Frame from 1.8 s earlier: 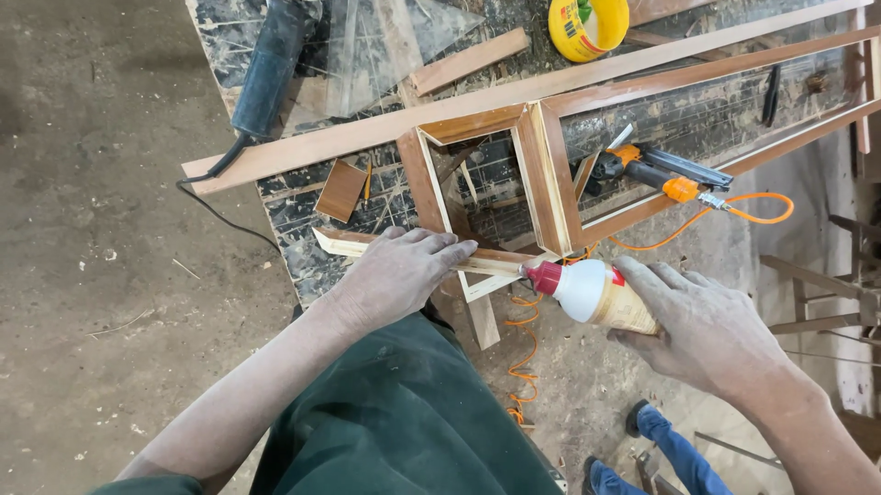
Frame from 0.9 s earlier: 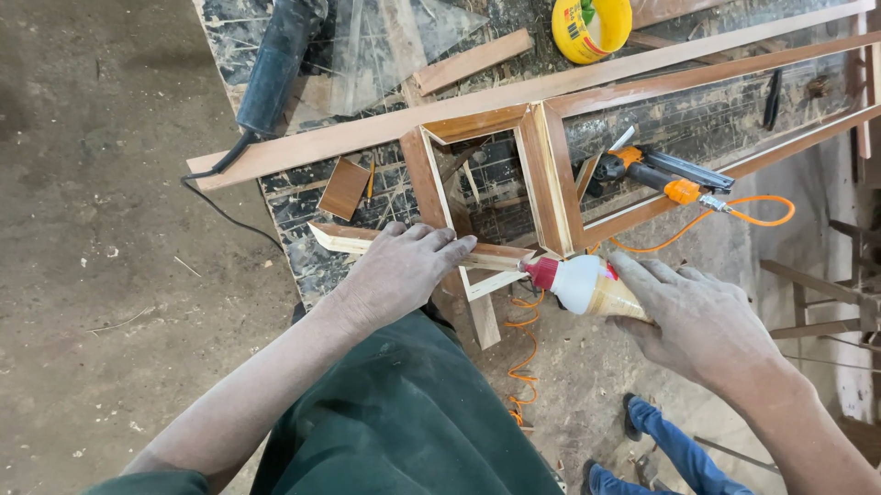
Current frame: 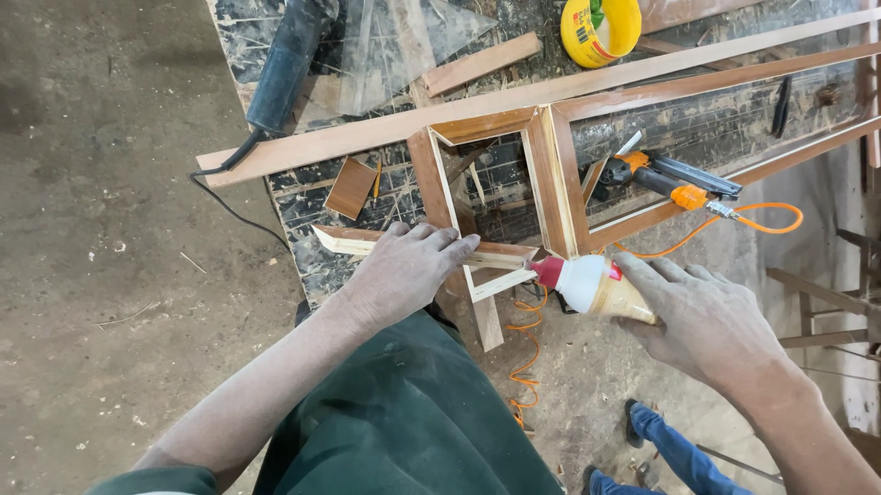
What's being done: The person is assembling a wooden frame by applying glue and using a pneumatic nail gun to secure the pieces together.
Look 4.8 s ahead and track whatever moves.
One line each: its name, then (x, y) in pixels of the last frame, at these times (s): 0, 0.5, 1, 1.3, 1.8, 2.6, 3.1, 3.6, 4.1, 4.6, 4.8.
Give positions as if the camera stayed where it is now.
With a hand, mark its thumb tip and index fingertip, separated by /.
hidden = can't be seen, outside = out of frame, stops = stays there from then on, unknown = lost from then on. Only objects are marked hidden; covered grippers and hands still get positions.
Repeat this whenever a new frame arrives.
glue bottle with red cap: (596, 286) (596, 283) (595, 280) (596, 282) (595, 279) (601, 272) (612, 271) (602, 298) (596, 256) (590, 220) (591, 216)
mitered wooden trim strip: (427, 249) (427, 248) (427, 246) (427, 246) (424, 248) (420, 251) (424, 256) (423, 167) stops
left hand: (438, 263)/(472, 233) (437, 265)/(471, 233) (439, 262)/(472, 231) (439, 263)/(472, 231) (435, 263)/(469, 234) (433, 268)/(465, 236) (442, 272)/(465, 235) (405, 135)/(417, 133) (384, 173)/(399, 172) stops
right hand: (623, 328)/(617, 246) (618, 333)/(628, 246) (621, 326)/(622, 243) (624, 326)/(622, 243) (627, 322)/(622, 243) (628, 314)/(626, 242) (636, 316)/(643, 248) (610, 341)/(634, 262) (600, 297)/(635, 226) (589, 271)/(632, 189) (593, 270)/(633, 187)

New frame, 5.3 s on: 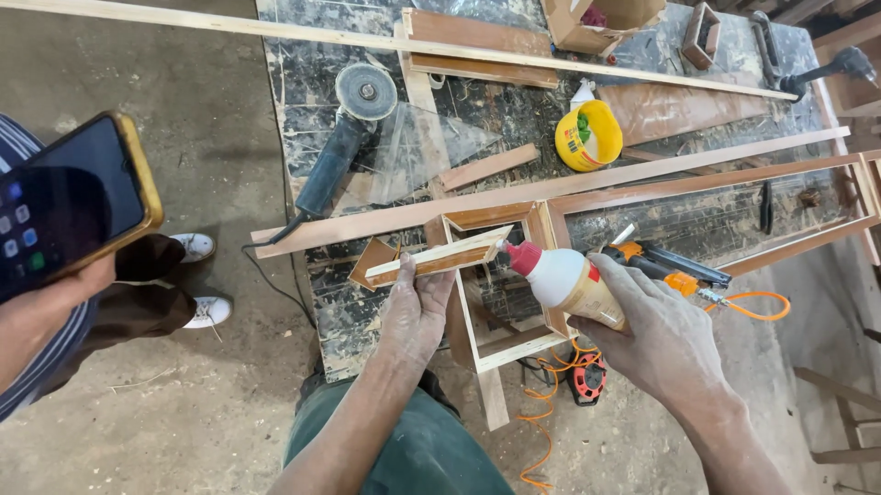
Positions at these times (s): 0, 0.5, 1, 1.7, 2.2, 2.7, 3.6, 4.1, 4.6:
glue bottle with red cap: (570, 283) (552, 288) (564, 277) (574, 288) (564, 260) (571, 261) (598, 295) (617, 313) (616, 323)
mitered wooden trim strip: (438, 258) (427, 255) (423, 257) (440, 258) (486, 289) (489, 288) (491, 262) (489, 249) (475, 241)
left hand: (406, 257)/(419, 258) (396, 256)/(412, 256) (390, 256)/(409, 255) (425, 259)/(432, 245) (482, 303)/(490, 290) (486, 301)/(492, 286) (485, 272)/(494, 263) (479, 258)/(490, 251) (466, 250)/(475, 234)
right hand: (579, 328)/(597, 255) (562, 327)/(582, 259) (577, 319)/(596, 249) (583, 330)/(606, 260) (579, 303)/(588, 226) (585, 304)/(592, 230) (591, 336)/(596, 268) (598, 349)/(603, 288) (600, 366)/(601, 301)

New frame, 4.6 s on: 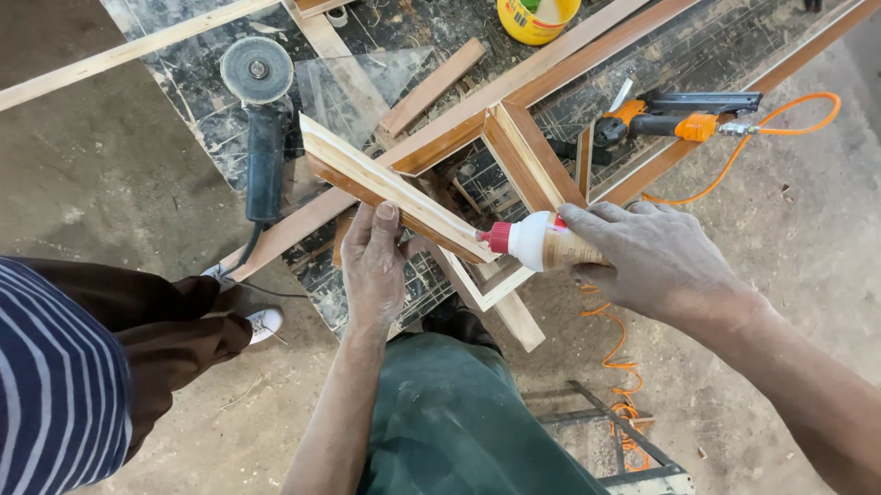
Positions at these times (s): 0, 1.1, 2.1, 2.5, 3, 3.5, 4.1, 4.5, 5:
glue bottle with red cap: (548, 242) (552, 250) (624, 66) (593, 78) (590, 86) stops
mitered wooden trim strip: (396, 193) (370, 195) (363, 239) (384, 252) (431, 205) (486, 190) (488, 170) (439, 162) (458, 178)
left hand: (386, 208)/(397, 183) (357, 207)/(371, 189) (356, 245)/(358, 236) (380, 262)/(372, 249) (425, 210)/(416, 199) (470, 221)/(489, 177) (488, 208)/(479, 175) (465, 182)/(432, 162) (472, 210)/(432, 196)
right hand: (578, 279)/(561, 207) (579, 280)/(566, 217) (600, 82)/(639, 55) (568, 90)/(609, 66) (599, 125)/(612, 114) (671, 127)/(660, 124) (530, 178)/(516, 174) (475, 219)/(479, 203) (482, 213)/(477, 203)

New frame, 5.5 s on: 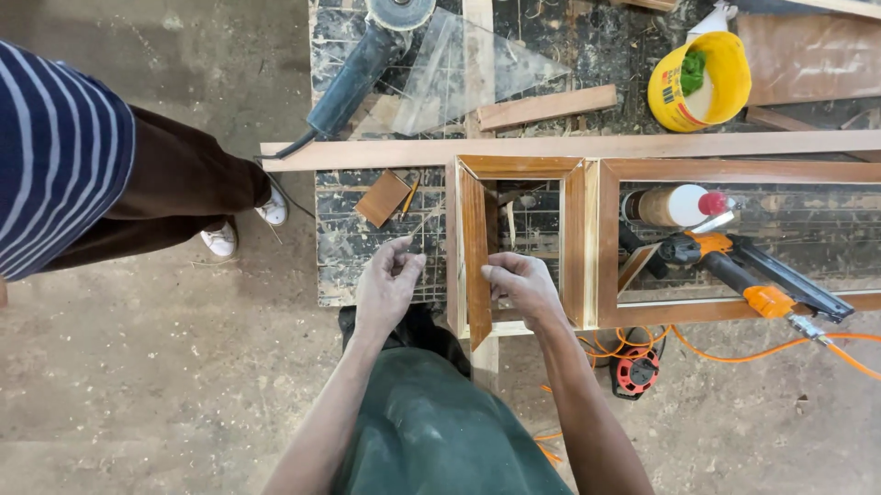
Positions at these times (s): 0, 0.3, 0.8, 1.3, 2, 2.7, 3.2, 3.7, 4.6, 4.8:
mitered wooden trim strip: (474, 253) (469, 250) (508, 257) (572, 259) (628, 279) (626, 263) (616, 263) (579, 262) (463, 254) (462, 250)
yellow pencil: (410, 197) (410, 197) (410, 197) (410, 197) hidden hidden hidden hidden (423, 221) (428, 223)
left hand: (420, 257)/(409, 241) (434, 248)/(425, 234) (445, 191)/(445, 182) (414, 235)/(410, 232) (388, 179)/(380, 181) (475, 187)/(466, 187) (460, 174)/(453, 176) (470, 188)/(462, 188) (442, 219)/(431, 209) (448, 223)/(436, 212)
right hand: (486, 269)/(481, 267) (481, 265)/(476, 263) (517, 278)/(508, 271) (578, 282)/(570, 273) (629, 304)/(619, 289) (625, 297)/(620, 282) (617, 297)/(614, 281) (585, 290)/(579, 274) (475, 270)/(470, 265) (473, 268)/(467, 264)

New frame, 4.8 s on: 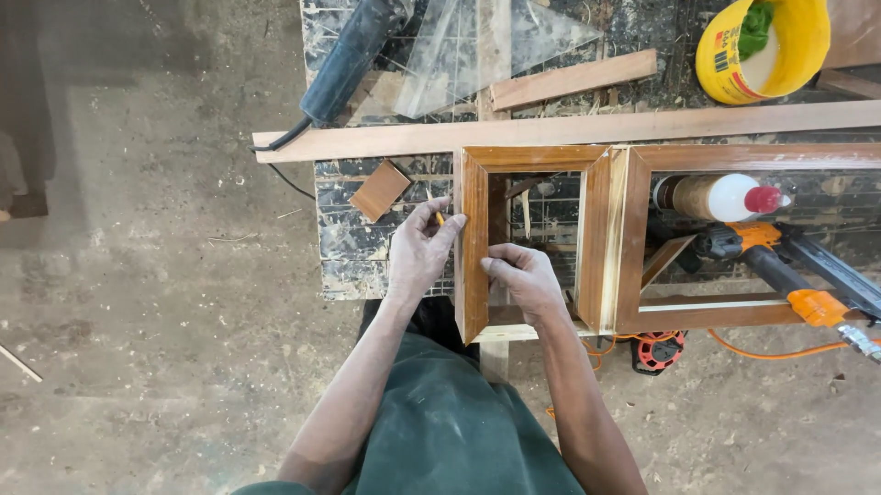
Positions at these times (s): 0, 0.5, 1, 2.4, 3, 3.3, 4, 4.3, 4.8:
mitered wooden trim strip: (475, 245) (472, 247) (471, 244) (474, 259) (473, 254) (449, 234) (443, 259) (427, 267) (430, 272)
orange and black pneumatic nail gun: (787, 269) (787, 269) (787, 269) (787, 269) (787, 269) (787, 269) (773, 270) (769, 256) outside
yellow pencil: (438, 216) (438, 214) (437, 210) (419, 235) (396, 232) stops
left hand: (460, 218)/(448, 204) (465, 224)/(452, 205) (462, 219)/(455, 202) (430, 244)/(431, 238) (442, 289)/(440, 273) (449, 280)/(426, 254) (461, 233)/(419, 210) (445, 226)/(412, 214) (449, 225)/(415, 213)
right hand: (486, 263)/(480, 257) (482, 264)/(477, 258) (481, 262)/(477, 255) (483, 266)/(483, 247) (480, 254)/(478, 242) (465, 233)/(465, 226) (741, 282)/(770, 269) (766, 283)/(781, 277) outside

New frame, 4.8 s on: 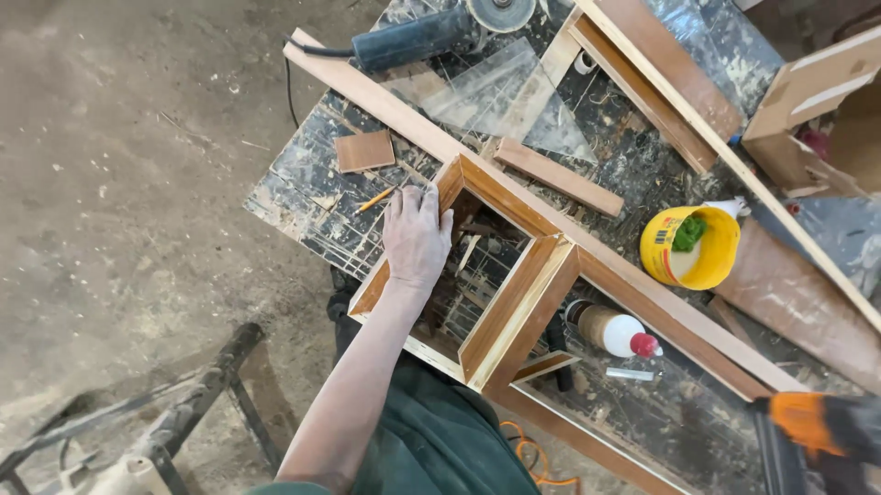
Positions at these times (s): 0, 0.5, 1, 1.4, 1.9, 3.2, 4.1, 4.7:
mitered wooden trim strip: (407, 239) (395, 244) (383, 243) (377, 239) (378, 241) (391, 232) (430, 205) (430, 205)
orange and black pneumatic nail gun: (815, 440) (721, 362) (533, 205) (500, 192) (498, 189) (627, 304) (636, 399) outside
left hand: (449, 214)/(432, 184) (442, 216)/(454, 177) (435, 210)/(428, 178) (436, 202)/(426, 173) (439, 204)/(428, 173) (439, 202)/(452, 158) (426, 152)/(425, 124) (483, 172)/(469, 150)

